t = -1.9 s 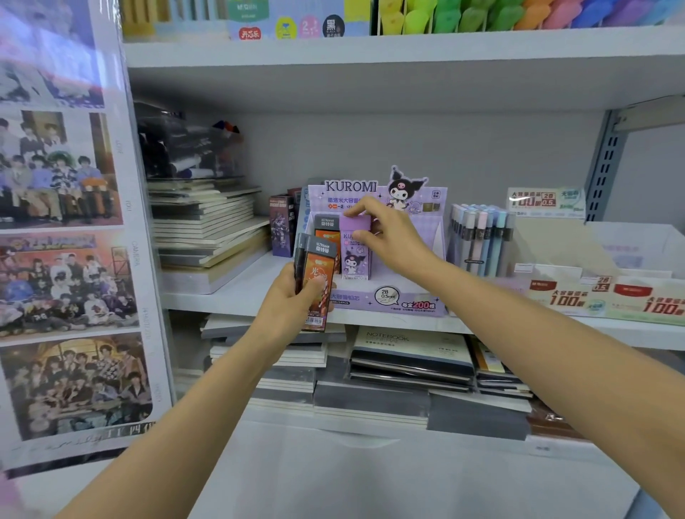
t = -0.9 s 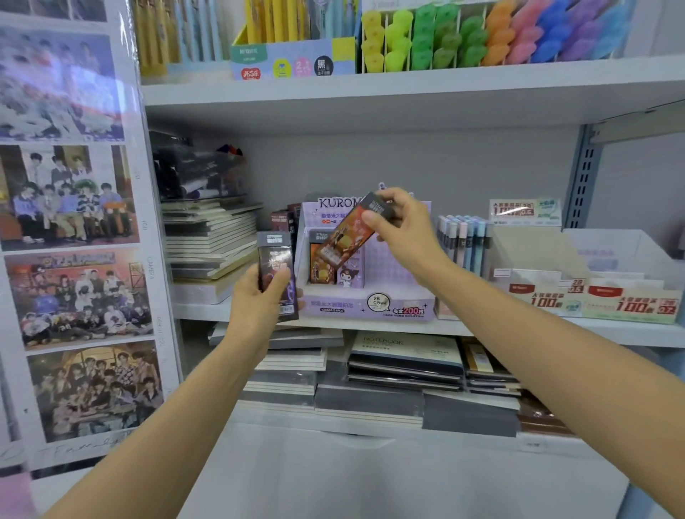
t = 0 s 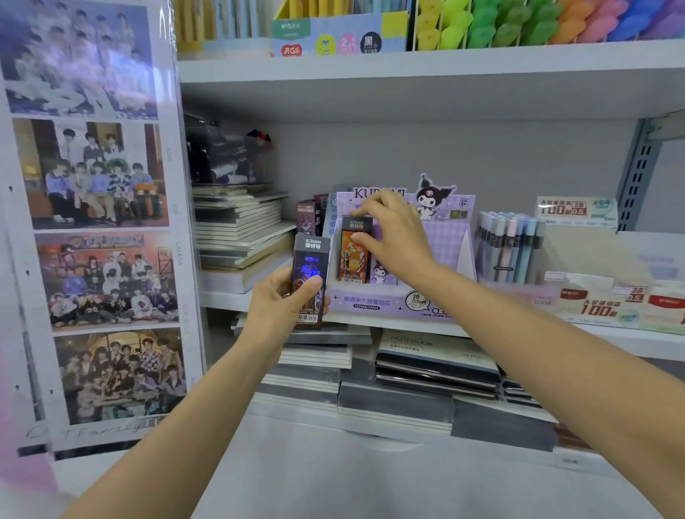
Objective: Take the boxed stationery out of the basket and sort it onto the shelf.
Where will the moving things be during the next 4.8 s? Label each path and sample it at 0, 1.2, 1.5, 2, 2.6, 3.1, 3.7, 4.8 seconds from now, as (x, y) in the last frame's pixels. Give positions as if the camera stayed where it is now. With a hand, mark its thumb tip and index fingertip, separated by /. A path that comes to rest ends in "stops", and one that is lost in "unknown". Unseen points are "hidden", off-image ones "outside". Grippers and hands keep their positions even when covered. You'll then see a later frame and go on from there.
dark holographic lead box: (309, 280) (371, 242) (359, 253) (354, 254) (344, 242) stops
left hand: (318, 277)/(320, 271) (339, 339)/(351, 287) (342, 339)/(353, 284) (344, 338)/(354, 283) (375, 400)/(387, 381) outside outside outside
right hand: (353, 233)/(356, 214) (393, 222)/(392, 216) (368, 228)/(364, 217) (365, 235)/(360, 216) (422, 355)/(409, 344) outside outside outside

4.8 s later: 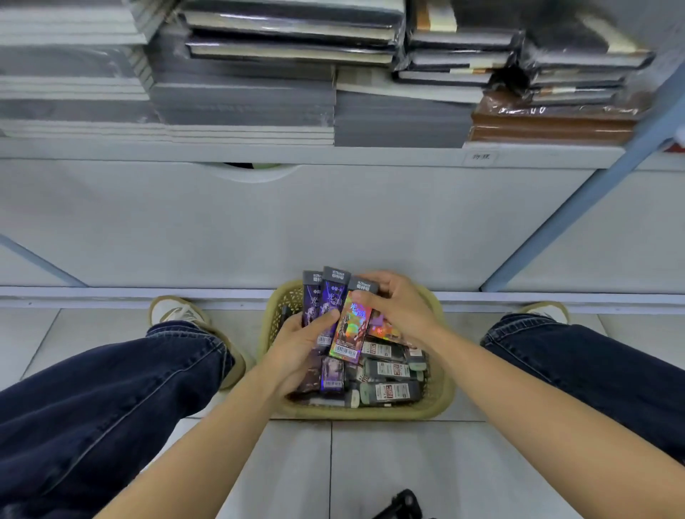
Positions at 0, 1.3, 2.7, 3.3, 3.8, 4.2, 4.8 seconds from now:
orange holographic lead box: (353, 321) outside outside stops
purple holographic lead box: (311, 302) hidden outside outside outside outside outside
left hand: (340, 315)/(348, 313) outside unknown

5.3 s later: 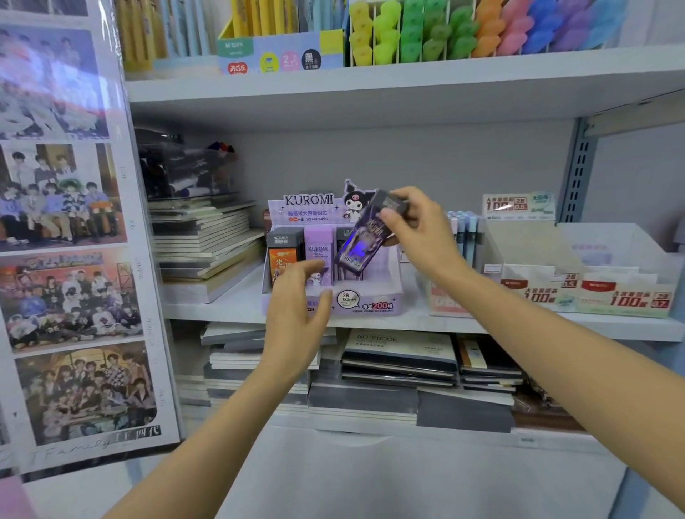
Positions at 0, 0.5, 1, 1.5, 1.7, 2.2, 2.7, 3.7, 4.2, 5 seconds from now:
purple holographic lead box: (368, 233) (357, 252) (349, 253) stops
left hand: (328, 288)/(324, 262) (335, 328)/(338, 282) (335, 329)/(337, 282) (338, 348)/(341, 307) (364, 444)/(372, 433) outside outside outside outside outside
right hand: (383, 212)/(382, 204) (362, 234)/(360, 225) (356, 236)/(351, 221) (371, 275)/(365, 256) (391, 414)/(385, 415) outside outside outside outside outside

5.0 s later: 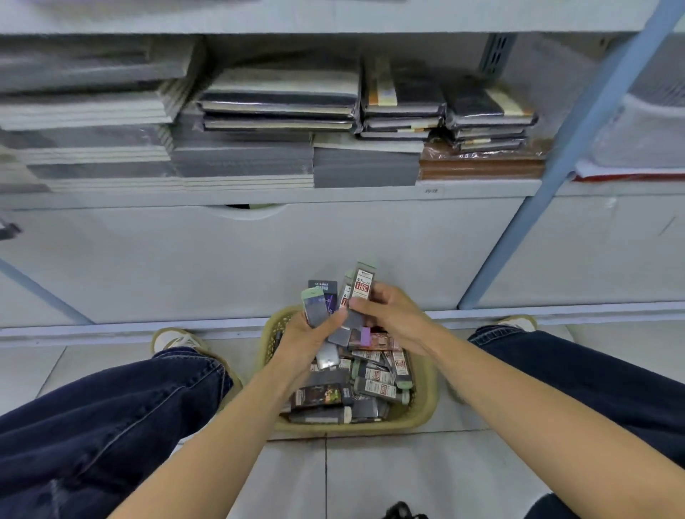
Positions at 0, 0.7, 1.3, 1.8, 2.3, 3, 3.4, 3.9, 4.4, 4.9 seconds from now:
purple holographic lead box: (325, 293) outside outside outside outside outside outside outside outside outside
clear lead case with green cap: (361, 292) (498, 10) outside outside hidden hidden outside outside hidden hidden
clear lead case with green cap: (316, 311) (420, 89) outside outside outside outside outside outside outside outside
left hand: (347, 313)/(346, 315) (453, 61)/(460, 63) outside outside outside outside outside outside outside outside
right hand: (348, 302)/(345, 294) outside outside outside outside outside outside outside outside outside

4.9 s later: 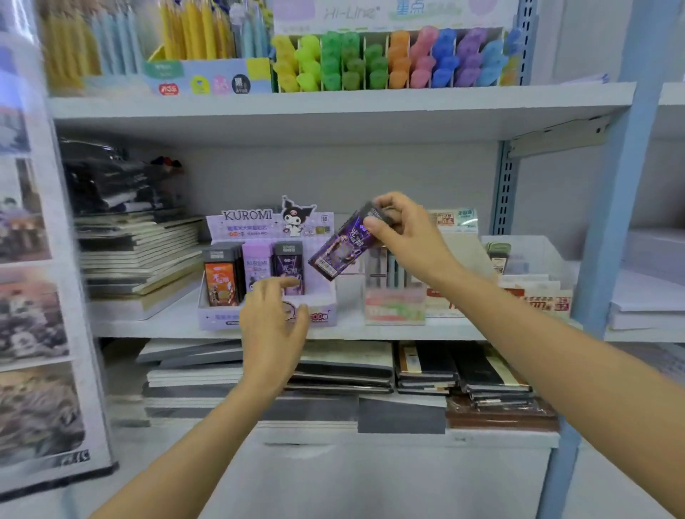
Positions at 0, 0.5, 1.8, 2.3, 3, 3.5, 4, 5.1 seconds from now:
purple holographic lead box: (348, 243) (317, 259) (318, 267) stops
left hand: (303, 303)/(297, 279) (280, 347)/(274, 308) (295, 418)/(299, 387) outside outside outside outside outside
right hand: (367, 221)/(368, 212) (316, 244)/(314, 234) (321, 360)/(310, 356) outside outside outside outside outside

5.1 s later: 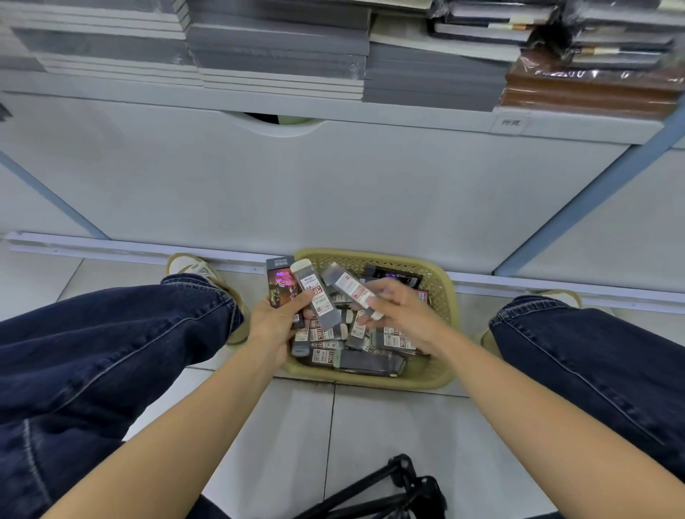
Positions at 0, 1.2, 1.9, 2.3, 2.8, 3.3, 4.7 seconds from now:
dark holographic lead box: (283, 287) (368, 180) hidden hidden hidden hidden hidden
white-capped lead cases: (316, 293) (406, 206) hidden outside outside stops
left hand: (313, 294)/(306, 293) (394, 195)/(385, 196) unknown
right hand: (367, 303)/(357, 289) (411, 181)/(403, 173) unknown

